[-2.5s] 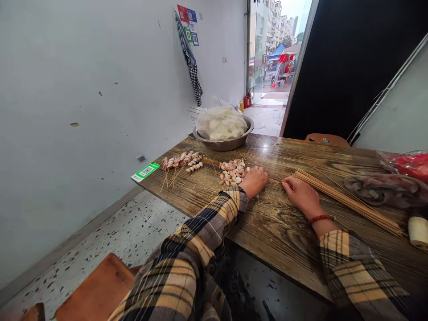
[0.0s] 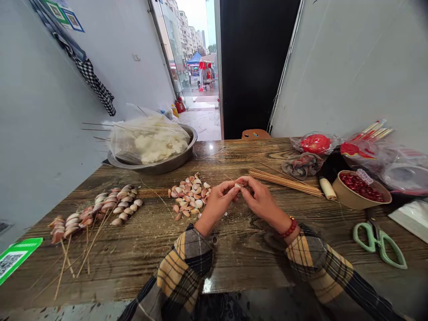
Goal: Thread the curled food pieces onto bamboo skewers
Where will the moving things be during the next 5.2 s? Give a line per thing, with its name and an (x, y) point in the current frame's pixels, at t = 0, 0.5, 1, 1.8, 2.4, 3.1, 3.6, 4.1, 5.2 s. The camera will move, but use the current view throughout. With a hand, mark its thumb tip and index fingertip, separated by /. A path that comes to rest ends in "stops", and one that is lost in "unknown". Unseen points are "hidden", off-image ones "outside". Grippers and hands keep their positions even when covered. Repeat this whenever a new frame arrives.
curled pale pink food piece: (237, 186) (234, 187) (226, 180) (225, 180) (227, 180) (227, 179) (228, 180) (226, 178) (224, 178)
left hand: (242, 188)/(244, 186) (240, 187)/(240, 194) (225, 179)/(229, 180) (225, 178)/(229, 180) (226, 179)/(230, 180) (229, 180)/(230, 181) (230, 181)/(230, 185) (230, 178)/(236, 182) (227, 175)/(234, 178)

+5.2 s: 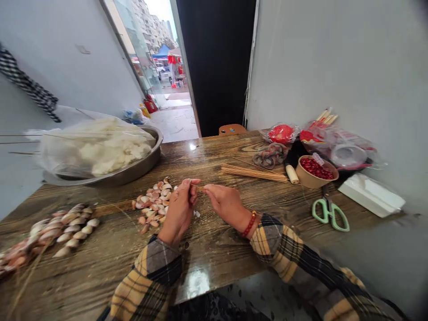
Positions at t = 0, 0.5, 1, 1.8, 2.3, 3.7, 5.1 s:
thin bamboo skewer: (202, 188) hidden hidden (215, 183) (211, 185) (201, 197) (202, 196)
curled pale pink food piece: (188, 183) hidden hidden (211, 182) (208, 185) (200, 196) (201, 197)
left hand: (191, 180)/(201, 181) (203, 184)/(203, 196) (205, 188)/(208, 198) (184, 203)/(185, 205) (181, 206)/(185, 205) (173, 191)/(176, 194) (175, 191)/(175, 190)
right hand: (206, 192)/(203, 195) (204, 189)/(200, 190) (207, 194)/(199, 194) (215, 187)/(212, 186) (212, 189)/(209, 189) (206, 200)/(200, 199) (206, 201)/(201, 200)

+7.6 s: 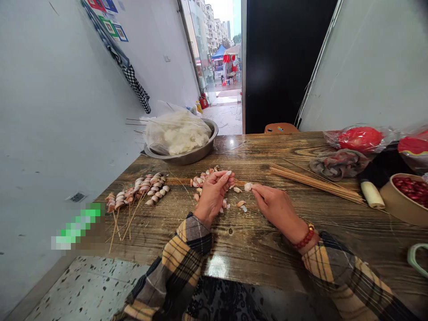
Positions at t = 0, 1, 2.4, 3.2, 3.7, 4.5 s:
curled pale pink food piece: (229, 174) (229, 174) (248, 181) (246, 182) (248, 182) (244, 184)
left hand: (230, 176)/(230, 174) (230, 173)/(232, 181) (213, 170)/(218, 171) (224, 184)/(227, 187) (211, 173)/(213, 175) (227, 183)/(231, 182)

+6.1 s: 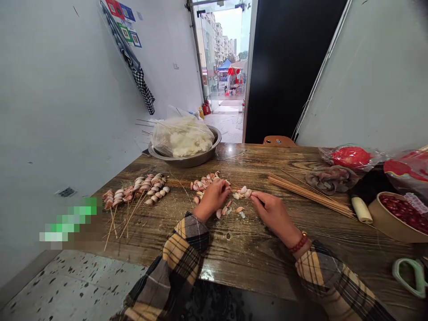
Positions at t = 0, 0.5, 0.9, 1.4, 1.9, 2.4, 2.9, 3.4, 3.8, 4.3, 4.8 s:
left hand: (229, 190)/(228, 191) (234, 185)/(233, 179) (234, 185)/(234, 179) (232, 185)/(234, 179) (231, 184)/(233, 179) (233, 185)/(234, 179) (234, 186)/(236, 181) (230, 182)/(230, 181) stops

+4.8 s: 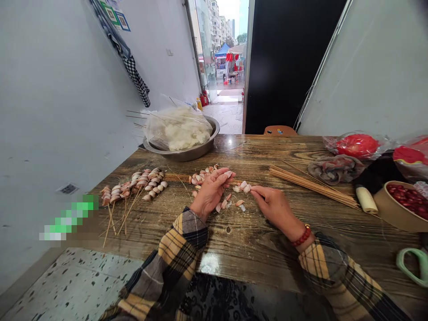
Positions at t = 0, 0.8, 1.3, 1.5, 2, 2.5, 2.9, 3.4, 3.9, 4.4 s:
curled pale pink food piece: (247, 188) (248, 189) (248, 185) (246, 186) (244, 186) (243, 184) (243, 180) (238, 177) (239, 185) (241, 185)
curled pale pink food piece: (243, 185) (244, 186) (244, 182) (243, 182) (240, 182) (240, 180) (239, 177) (234, 174) (234, 179) (236, 177)
left hand: (230, 175)/(230, 171) (233, 175)/(231, 170) (231, 170)/(238, 173) (233, 172)/(238, 175) (230, 171)/(236, 175) (237, 175)/(244, 180) (245, 180)/(247, 181) (247, 182)/(245, 188) (236, 176)/(238, 178) (240, 179)/(242, 180)
right hand: (252, 193)/(245, 194) (251, 193)/(245, 194) (252, 191)/(245, 192) (250, 192)/(244, 193) (251, 194)/(243, 192) (248, 192)/(242, 190) (248, 188)/(243, 190) (246, 188)/(241, 194) (241, 190)/(238, 197) (243, 190)/(240, 197)

